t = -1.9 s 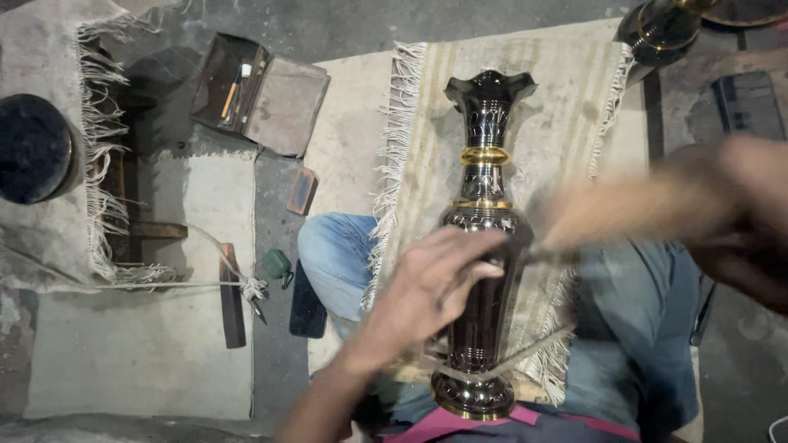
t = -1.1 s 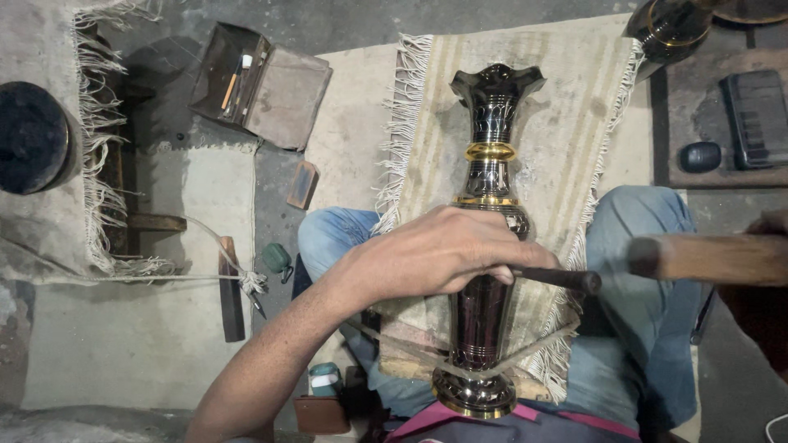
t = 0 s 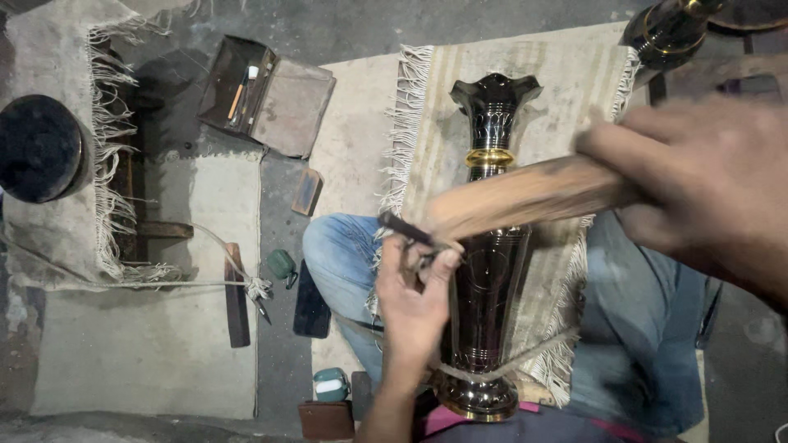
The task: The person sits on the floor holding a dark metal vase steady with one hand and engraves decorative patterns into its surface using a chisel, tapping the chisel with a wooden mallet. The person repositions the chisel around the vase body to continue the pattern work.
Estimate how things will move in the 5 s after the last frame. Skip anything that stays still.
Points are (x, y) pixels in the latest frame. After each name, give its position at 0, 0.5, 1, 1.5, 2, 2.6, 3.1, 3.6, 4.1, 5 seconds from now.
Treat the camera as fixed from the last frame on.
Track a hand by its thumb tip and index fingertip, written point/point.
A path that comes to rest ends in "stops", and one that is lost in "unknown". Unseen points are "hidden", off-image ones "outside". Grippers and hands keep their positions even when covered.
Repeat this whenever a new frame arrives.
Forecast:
wooden mallet stick: (560, 191) (691, 288) (674, 317) (660, 343) (663, 361) (657, 357) (649, 325) (726, 277) (627, 192) (588, 184)
dark metal chisel: (416, 235) (558, 250) (565, 293) (564, 308) (559, 319) (557, 324) (558, 301) (553, 273) (518, 234) (478, 237)
left hand: (454, 247)/(437, 232) (508, 258)/(558, 233) (527, 267)/(585, 274) (548, 283)/(582, 293) (539, 286)/(580, 307) (537, 293)/(572, 303) (516, 267)/(580, 281) (499, 258)/(554, 254) (486, 260)/(503, 227) (480, 262)/(475, 229)
right hand: (625, 200)/(596, 156) (630, 291)/(655, 275) (632, 296)/(660, 297) (627, 296)/(638, 297) (614, 297)/(644, 296) (637, 295)/(682, 323) (631, 291)/(661, 284) (649, 263)/(680, 241) (676, 242)/(653, 186) (657, 208)/(625, 159)

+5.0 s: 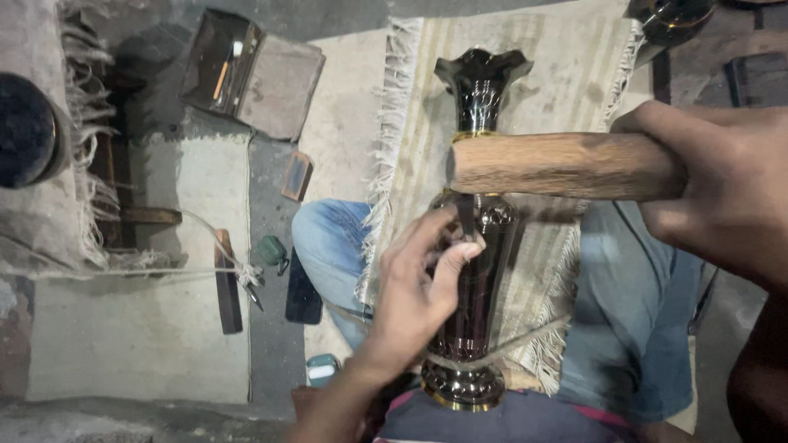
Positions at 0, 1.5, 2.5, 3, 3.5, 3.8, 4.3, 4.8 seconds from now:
wooden mallet stick: (585, 166) (619, 176) (661, 271) (721, 309) (661, 346) (714, 350) (634, 287) (538, 169)
dark metal chisel: (468, 221) (502, 221) (545, 268) (551, 301) (540, 322) (533, 329) (484, 171) (388, 129)
left hand: (470, 247)/(466, 213) (480, 253)/(492, 216) (479, 261)/(551, 251) (497, 281)/(557, 280) (496, 287)/(549, 293) (487, 292)/(535, 302) (483, 188)/(503, 168) (421, 147)/(402, 126)
right hand: (656, 191)/(624, 139) (645, 217)/(623, 164) (650, 275)/(672, 261) (655, 287)/(683, 288) (658, 294)/(682, 296) (664, 295)/(683, 295) (595, 283)/(617, 254) (504, 239)/(521, 192)

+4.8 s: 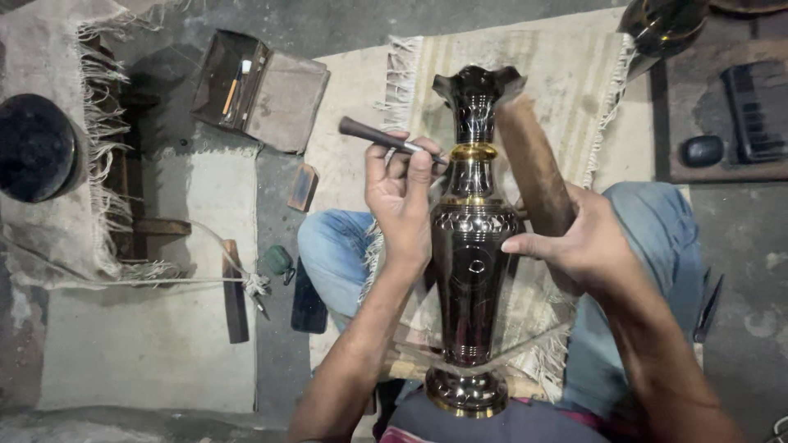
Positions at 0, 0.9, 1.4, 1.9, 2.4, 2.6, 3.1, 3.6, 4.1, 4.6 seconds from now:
wooden mallet stick: (539, 178) (689, 339) (682, 342) (700, 367) (695, 363) (721, 358) (662, 305) (712, 242) (664, 223) (570, 176)
dark metal chisel: (392, 141) (563, 266) (563, 303) (561, 317) (555, 328) (556, 324) (542, 290) (537, 270) (524, 254) (481, 243)
left hand: (424, 158)/(404, 138) (501, 255)/(567, 245) (528, 279)/(573, 281) (546, 288)/(568, 301) (527, 294)/(572, 306) (523, 285)/(568, 297) (502, 266)/(548, 275) (486, 274)/(528, 257) (482, 272)/(512, 244) (471, 262)/(474, 235)
right hand: (507, 247)/(523, 201) (582, 317)/(595, 298) (632, 301)/(674, 295) (639, 289)/(673, 297) (636, 309)/(668, 297) (648, 300)/(680, 287) (639, 315)/(677, 278) (631, 252)/(655, 229) (661, 261)/(673, 229) (638, 214)/(618, 162)

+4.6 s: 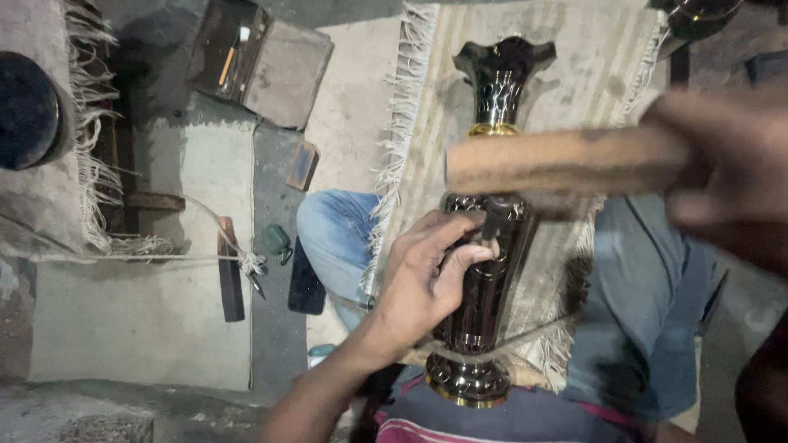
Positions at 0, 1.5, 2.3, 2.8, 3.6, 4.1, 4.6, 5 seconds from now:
wooden mallet stick: (585, 161) (682, 98) (727, 184) (694, 206) (688, 312) (732, 317) (661, 343) (675, 246)
dark metal chisel: (489, 228) (506, 213) (527, 231) (542, 243) (562, 295) (555, 319) (551, 325) (464, 232)
left hand: (478, 247)/(482, 219) (489, 248)/(491, 207) (502, 261)/(519, 221) (497, 268)/(533, 230) (483, 269)/(564, 271) (506, 290)/(561, 296) (499, 276)/(553, 294) (473, 263)/(464, 232)
right hand: (653, 203)/(637, 147) (675, 189)/(679, 130) (661, 216)/(670, 181) (677, 262)/(670, 223) (677, 290)/(706, 273) (681, 286)/(711, 282) (674, 278)/(694, 282) (580, 257)/(613, 241)

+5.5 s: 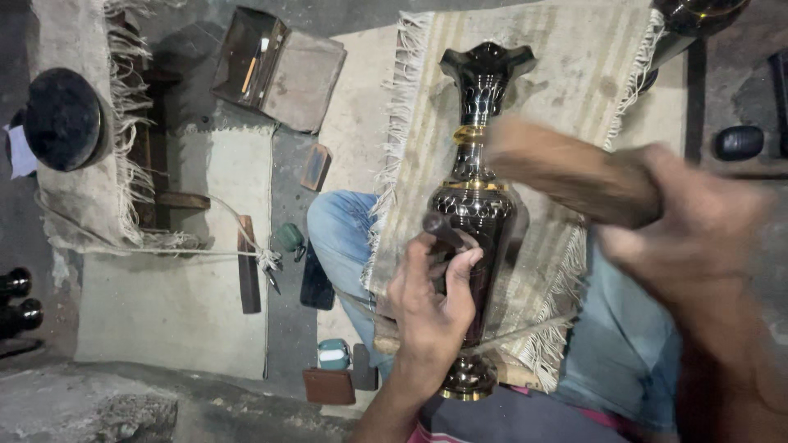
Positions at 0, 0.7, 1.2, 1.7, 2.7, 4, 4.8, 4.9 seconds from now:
wooden mallet stick: (579, 175) (523, 202) (642, 165) (673, 216) (662, 317) (703, 90) (512, 164) (521, 184)
dark metal chisel: (446, 235) (443, 276) (475, 235) (530, 242) (548, 304) (486, 234) (447, 240) (447, 248)
left hand: (467, 254)/(452, 234) (466, 260)/(459, 243) (472, 260)/(479, 219) (490, 261)/(513, 225) (492, 281)/(551, 282) (468, 257)/(474, 224) (457, 261)/(453, 244) (458, 259)/(451, 249)
right hand: (588, 200)/(611, 167) (626, 210)/(589, 157) (689, 220)/(665, 167) (647, 231)/(670, 201) (642, 274)/(663, 281) (633, 185)/(646, 131) (596, 175)/(585, 148) (568, 189)/(557, 140)

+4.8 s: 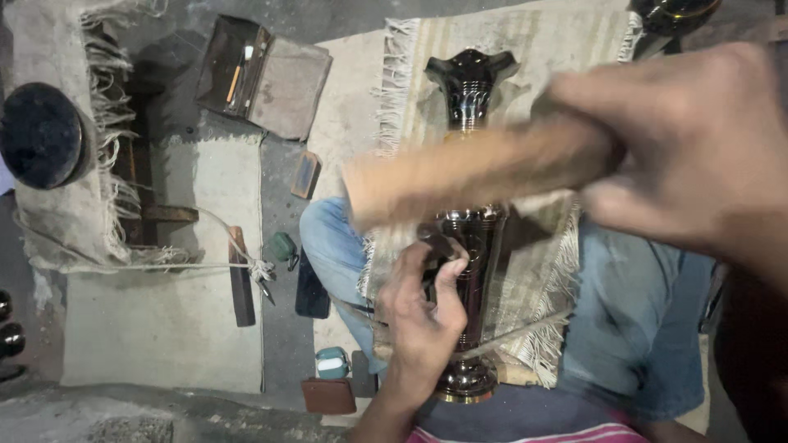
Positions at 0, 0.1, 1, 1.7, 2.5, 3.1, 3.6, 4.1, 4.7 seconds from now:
wooden mallet stick: (499, 166) (509, 186) (682, 269) (631, 296) (638, 310) (674, 283) (704, 262) (635, 185) (551, 165)
dark metal chisel: (438, 242) (439, 251) (550, 235) (548, 281) (544, 290) (543, 273) (532, 251) (510, 222) (464, 220)
left hand: (450, 263)/(444, 246) (450, 261)/(443, 252) (488, 240)/(540, 223) (519, 250)/(567, 262) (517, 246)/(565, 263) (483, 235)/(559, 248) (463, 245)/(526, 224) (470, 241)/(493, 212) (458, 237)/(459, 210)
right hand: (580, 174)/(568, 148) (554, 189)/(541, 142) (610, 289)/(626, 277) (605, 276)/(641, 270) (606, 273)/(638, 268) (615, 274)/(633, 252) (627, 245)/(670, 220) (642, 207)/(649, 184) (647, 183)/(613, 130)

